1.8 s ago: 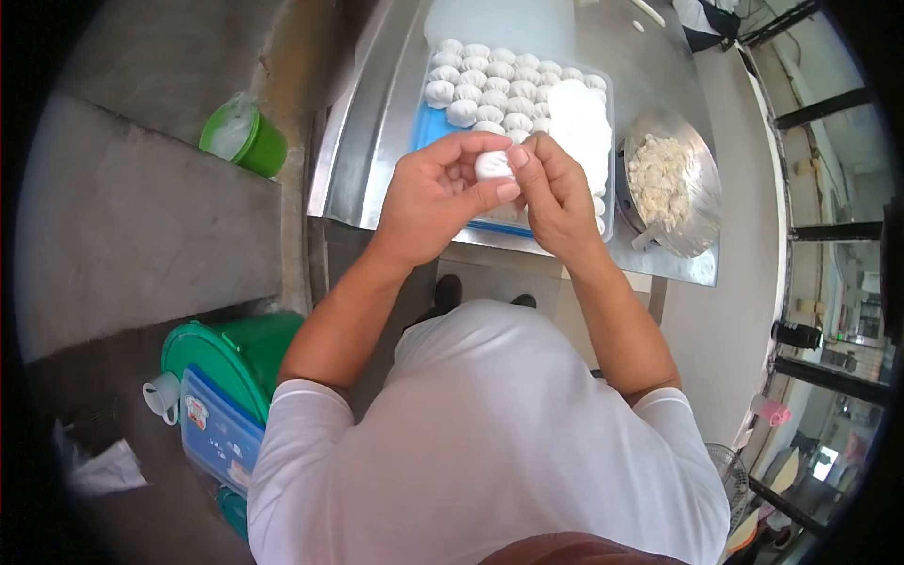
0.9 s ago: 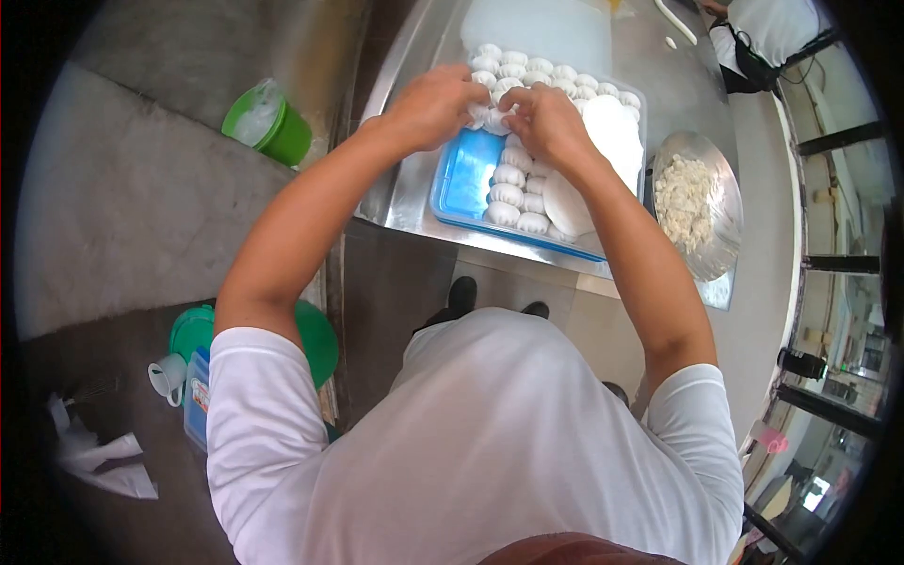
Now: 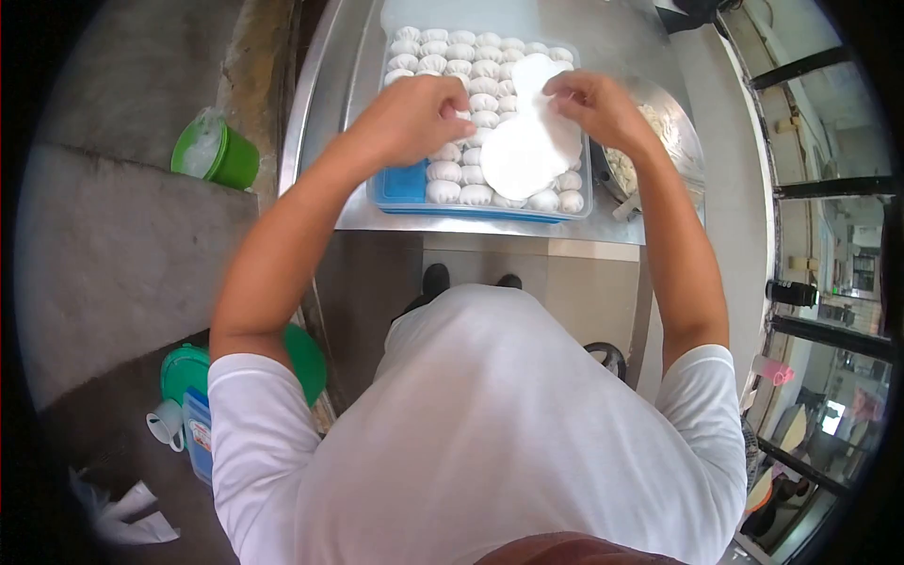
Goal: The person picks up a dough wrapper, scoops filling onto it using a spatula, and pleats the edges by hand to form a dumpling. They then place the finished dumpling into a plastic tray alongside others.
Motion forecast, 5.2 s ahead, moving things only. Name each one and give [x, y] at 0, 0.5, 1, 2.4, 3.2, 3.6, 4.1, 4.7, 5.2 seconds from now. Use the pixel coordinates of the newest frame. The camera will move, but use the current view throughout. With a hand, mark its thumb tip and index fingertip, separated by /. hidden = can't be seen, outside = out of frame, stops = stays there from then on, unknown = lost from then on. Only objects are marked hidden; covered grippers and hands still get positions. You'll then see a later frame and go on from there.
white dumpling wrapper: hidden hidden [564, 130] [596, 138] [585, 146] [651, 142] [597, 130] [604, 137] [594, 149]
stack of white dough wrappers: [525, 155] [539, 167] [579, 147] [601, 151] [574, 156] [553, 143] [574, 170] [574, 170] hidden
left hand: [466, 121]/[453, 101] [511, 140]/[493, 107] [555, 142]/[547, 113] [595, 167]/[593, 126] [567, 164]/[573, 131] [520, 124]/[519, 86] [604, 132]/[603, 110] [595, 164]/[596, 139] [586, 143]/[581, 126]
right hand: [556, 100]/[548, 89] [547, 130]/[531, 117] [593, 108]/[576, 96] [606, 160]/[638, 149] [609, 152]/[614, 137] [685, 141]/[673, 117] [635, 130]/[625, 123] [645, 117]/[603, 117] [598, 161]/[596, 157]

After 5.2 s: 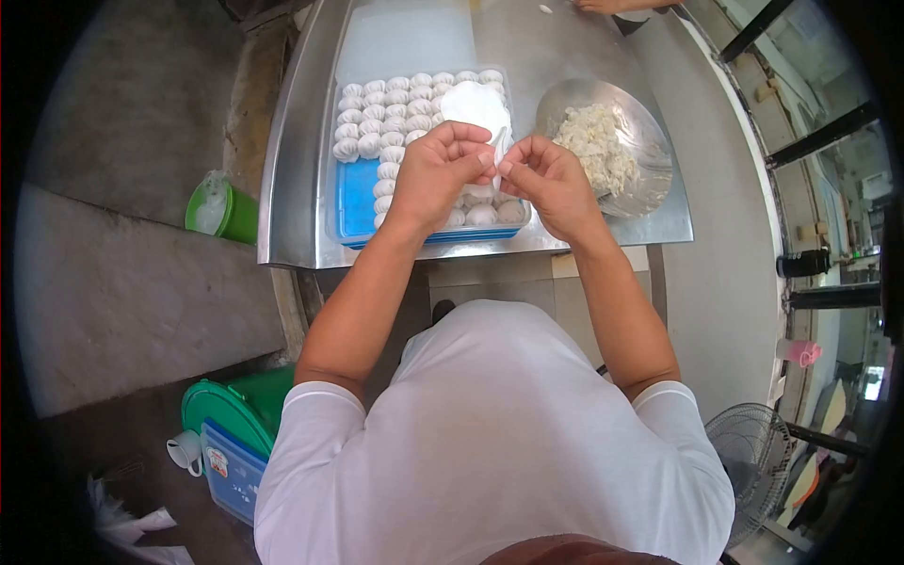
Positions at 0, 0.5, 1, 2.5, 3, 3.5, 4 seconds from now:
white dumpling wrapper: [500, 153] [498, 170] [500, 158] [661, 164] [696, 194] [683, 227] [666, 237]
stack of white dough wrappers: hidden hidden hidden [483, 154] [469, 166] stops
flat metal spatula: [565, 206] [565, 206] [565, 206] [565, 206] [581, 199] [596, 193] [597, 174]
left hand: [489, 149]/[487, 135] [491, 164]/[491, 144] [488, 139]/[488, 143] [510, 126]/[484, 99] [709, 194]/[699, 179] [584, 204]/[586, 192] [594, 185]/[604, 172]
right hand: [502, 162]/[505, 159] [504, 164]/[504, 167] [520, 148]/[513, 144] [684, 149]/[665, 131] [705, 193]/[663, 183] [701, 217]/[680, 208] [687, 222]/[667, 218]

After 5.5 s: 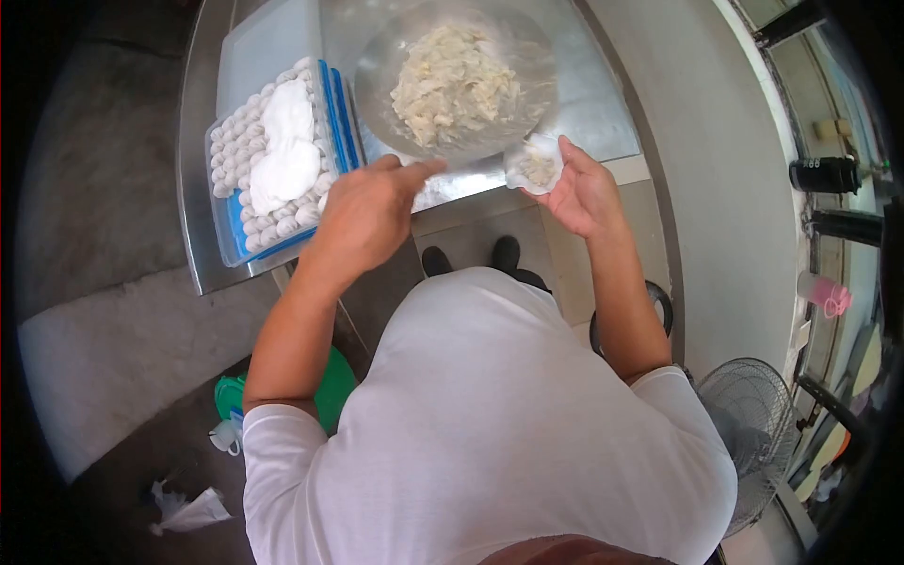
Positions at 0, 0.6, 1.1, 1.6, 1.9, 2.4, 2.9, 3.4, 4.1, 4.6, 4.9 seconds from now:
white dumpling wrapper: [534, 165] [529, 162] [536, 161] [548, 153] [553, 152] [551, 151] [567, 161] [580, 160] [504, 163] [378, 206] [268, 293]
flat metal spatula: [466, 160] [445, 148] [437, 131] [457, 115] [467, 116] [504, 159] [458, 153] [457, 161] [417, 155] stops
left hand: [408, 186]/[438, 160] [397, 172]/[425, 149] [404, 157]/[426, 136] [414, 133]/[433, 116] [435, 127]/[454, 113] [440, 187]/[468, 163] [409, 180]/[431, 158] [410, 187]/[435, 163] [477, 161]/[490, 159] [373, 242]/[383, 187] [296, 325]/[281, 250]
right hand: [563, 134]/[531, 133] [554, 131]/[524, 129] [561, 129]/[532, 127] [574, 122]/[546, 119] [580, 123]/[550, 121] [584, 121]/[550, 117] [600, 133]/[568, 128] [614, 132]/[584, 127] [540, 138]/[506, 130] [407, 235]/[394, 172] [289, 320]/[275, 248]

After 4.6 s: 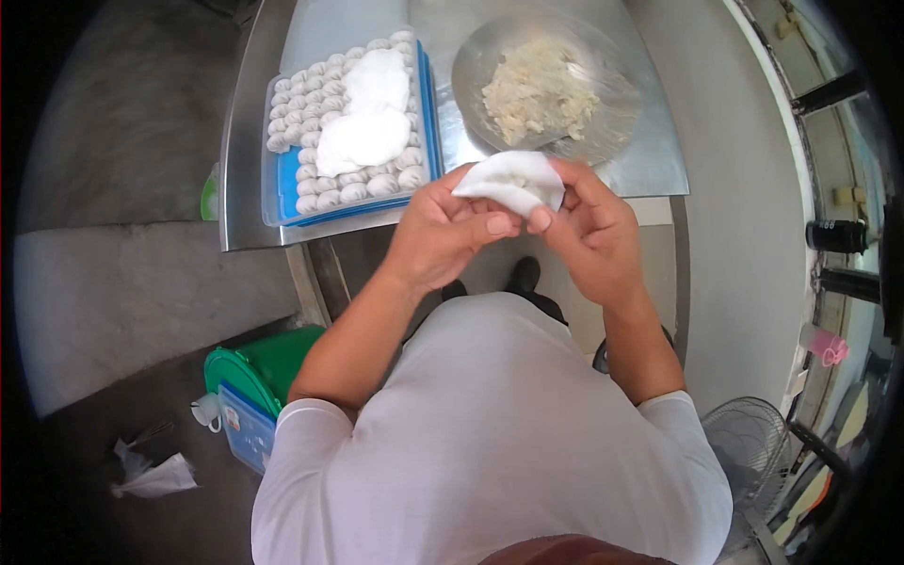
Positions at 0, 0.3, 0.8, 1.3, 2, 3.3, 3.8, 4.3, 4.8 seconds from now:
white dumpling wrapper: [511, 184] [370, 246] [275, 285] [257, 302] [278, 317] [284, 316] [298, 319] [311, 308] [327, 316]
left hand: [505, 217]/[513, 168] [401, 288]/[397, 202] [250, 317]/[276, 251] [272, 333]/[262, 271] [304, 343]/[264, 295] [315, 347]/[287, 303] [324, 343]/[297, 300] [325, 332]/[298, 284] [340, 339]/[315, 297]
right hand: [534, 218]/[535, 155] [403, 280]/[412, 193] [292, 307]/[288, 246] [276, 329]/[260, 267] [330, 335]/[304, 294] [323, 328]/[303, 317] [318, 323]/[298, 309] [345, 316]/[327, 303] [351, 328]/[339, 318]

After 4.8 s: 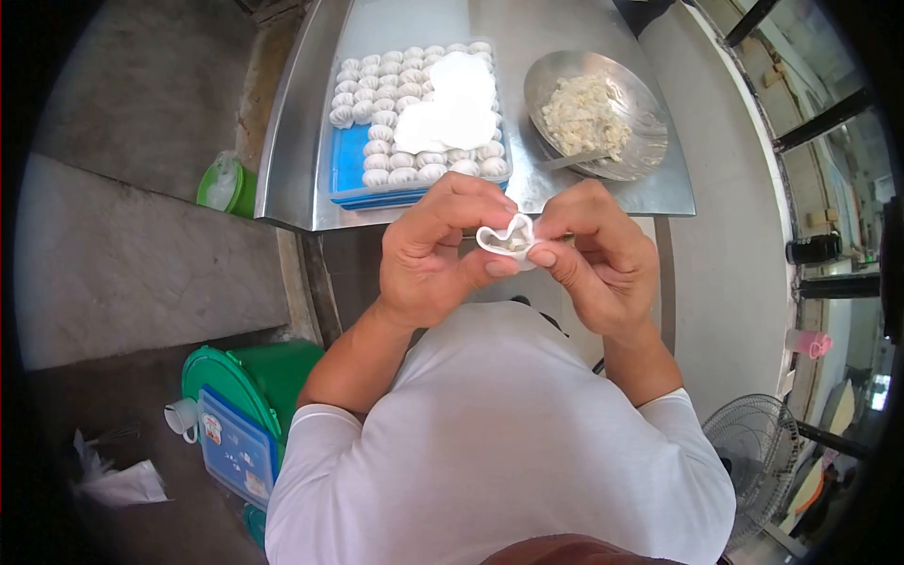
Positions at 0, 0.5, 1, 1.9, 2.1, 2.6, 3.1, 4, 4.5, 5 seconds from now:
white dumpling wrapper: [508, 240] [562, 234] [600, 219] [392, 160] [371, 157] [307, 129] [356, 125] [346, 119] stops
white dumpling wrapper: hidden hidden hidden hidden hidden hidden hidden [466, 123] [458, 122] [503, 93]
left hand: [515, 268]/[506, 215] [563, 256]/[554, 211] [594, 217]/[592, 190] [383, 163]/[396, 133] [371, 164]/[379, 132] [306, 133]/[305, 111] [348, 129]/[350, 110] [383, 114]/[383, 98] [406, 112]/[401, 92] [500, 105]/[507, 91]
right hand: [530, 255]/[533, 238] [586, 237]/[591, 220] [618, 212]/[614, 197] [410, 144]/[415, 149] [380, 140]/[394, 161] [371, 111]/[385, 123] [386, 109]/[382, 105] [456, 94]/[449, 84] [458, 97]/[459, 94] [545, 77]/[531, 95]

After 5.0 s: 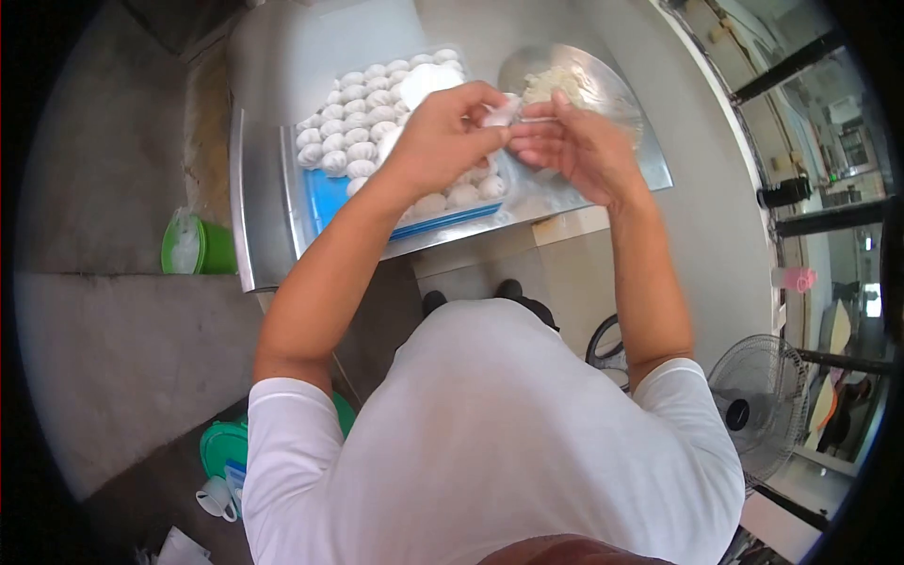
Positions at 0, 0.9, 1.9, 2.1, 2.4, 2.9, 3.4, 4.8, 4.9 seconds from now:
white dumpling wrapper: [503, 114] [636, 207] [616, 188] [623, 185] [623, 192] [629, 196] [632, 196] [635, 186] [628, 184]
flat metal spatula: [559, 159] [569, 143] [597, 166] [627, 181] [639, 188] [641, 185] [649, 191] [607, 164] [607, 164]
left hand: [507, 131]/[507, 112] [549, 151]/[554, 137] [577, 171]/[582, 164] [589, 197]/[608, 182] [600, 192]/[619, 183] [605, 191]/[623, 179] [606, 197]/[629, 185] [633, 166]/[631, 174] [621, 163]/[621, 170]
right hand: [550, 96]/[532, 113] [661, 188]/[638, 186] [640, 166]/[616, 165] [648, 163]/[621, 159] [648, 168]/[621, 167] [654, 171]/[626, 169] [660, 175]/[634, 172] [656, 183]/[633, 165] [647, 197]/[630, 166]

